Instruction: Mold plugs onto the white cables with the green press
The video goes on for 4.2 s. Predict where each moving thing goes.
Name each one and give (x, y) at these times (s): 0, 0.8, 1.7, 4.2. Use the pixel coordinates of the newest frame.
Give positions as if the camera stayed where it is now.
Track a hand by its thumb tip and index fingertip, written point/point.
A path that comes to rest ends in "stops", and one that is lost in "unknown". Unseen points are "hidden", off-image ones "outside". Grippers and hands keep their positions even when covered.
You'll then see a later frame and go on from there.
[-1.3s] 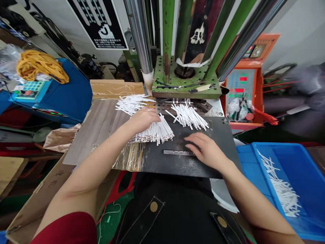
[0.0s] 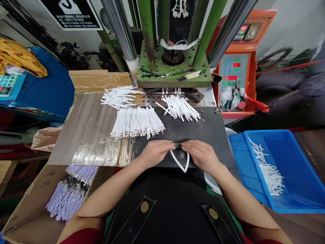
slotted metal jig bar: (178, 145) (171, 145) (178, 145) (172, 150)
bunch of molded white cables: hidden (171, 92) (171, 92) (235, 117)
short white cable: (187, 161) (180, 161) stops
short white cable: hidden (167, 122) (194, 164) (186, 164)
short white cable: hidden hidden (162, 150) (157, 159)
left hand: (170, 146)/(175, 149) (155, 147)/(159, 145) (165, 146)/(169, 148) (183, 133)/(186, 131)
right hand: (188, 148)/(179, 150) (172, 132)/(170, 129) (191, 149)/(185, 151) (219, 105)/(207, 108)

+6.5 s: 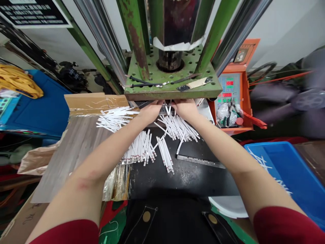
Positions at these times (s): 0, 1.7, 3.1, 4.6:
slotted metal jig bar: (200, 161) (200, 161) (200, 161) (177, 190)
short white cable: hidden hidden (163, 166) (165, 208)
short white cable: hidden hidden (169, 159) (183, 209)
right hand: (173, 101)/(173, 96) (211, 187)/(208, 189) (168, 174)/(160, 169) (175, 175)/(174, 168)

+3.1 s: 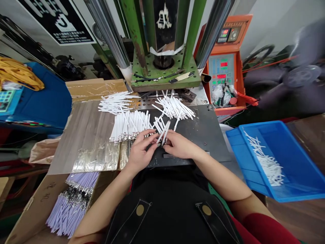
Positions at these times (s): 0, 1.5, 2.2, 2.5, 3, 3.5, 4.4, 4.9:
slotted metal jig bar: hidden hidden hidden hidden hidden hidden (164, 81) (164, 89)
slotted metal jig bar: (173, 155) (173, 153) (164, 156) (164, 156) (164, 156) (168, 154) stops
short white cable: (160, 134) (164, 170) stops
short white cable: (166, 132) (179, 169) stops
short white cable: hidden hidden hidden (152, 133) (160, 143) (147, 161) (157, 162) (157, 162)
short white cable: hidden hidden (163, 129) (165, 128) (180, 136) (193, 159) (186, 165) (186, 165)
left hand: (156, 143)/(159, 134) (163, 157)/(167, 155) (170, 141)/(167, 134) (161, 138)/(160, 135) (152, 145)/(157, 145) (156, 158)/(160, 159) (151, 116)/(159, 109) unknown
right hand: (165, 145)/(158, 141) (172, 147)/(171, 141) (169, 143)/(167, 134) (170, 138)/(168, 130) (192, 133)/(188, 135) (182, 157)/(178, 157) (183, 95)/(178, 94) (179, 73)/(177, 72)

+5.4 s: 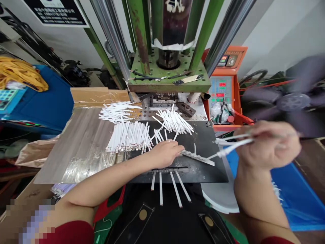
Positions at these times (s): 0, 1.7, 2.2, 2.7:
slotted metal jig bar: (165, 170) (168, 167) (166, 129) (166, 102)
short white cable: (176, 189) (177, 181) hidden hidden
short white cable: (183, 186) (186, 178) hidden hidden
left hand: (179, 153)/(183, 151) (148, 170)/(149, 169) unknown

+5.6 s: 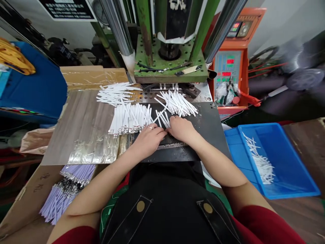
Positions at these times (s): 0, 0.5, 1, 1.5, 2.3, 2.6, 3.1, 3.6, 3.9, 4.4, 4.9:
slotted metal jig bar: (170, 145) (170, 145) (170, 145) (180, 144) (177, 144) (183, 142) (177, 143) (184, 143) (185, 145) (176, 149) (178, 153)
short white cable: hidden (169, 124) (157, 136) (167, 148) (175, 154) hidden hidden hidden hidden hidden hidden
pair of short white cables: hidden (173, 123) (203, 135) (188, 154) (197, 155) (192, 144) (193, 147) (194, 148) (194, 148) (194, 146) (192, 145)
short white cable: hidden hidden (176, 126) (176, 126) (171, 120) (166, 127) (148, 144) (171, 153) (179, 158) stops
left hand: (163, 137)/(166, 135) (173, 140)/(173, 125) (163, 140)/(166, 139) (173, 147)/(175, 148) (177, 137)/(178, 138) (171, 141)/(172, 143) (164, 144)/(164, 145) (173, 146)/(172, 149) (170, 150)/(174, 149) (155, 161)/(158, 160) (157, 162)/(160, 160)
right hand: (167, 129)/(170, 124) (175, 132)/(177, 131) (189, 141)/(188, 142) (186, 145)/(183, 150) (190, 145)/(185, 147) (190, 146)/(186, 142) stops

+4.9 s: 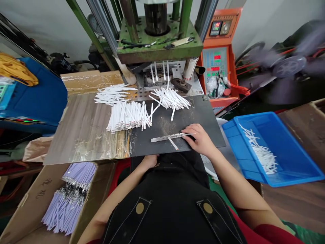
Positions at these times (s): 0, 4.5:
pair of short white cables: (187, 134) (185, 141)
left hand: (156, 159)/(160, 157) (156, 106)/(160, 103)
right hand: (184, 136)/(181, 133) (214, 126)/(212, 124)

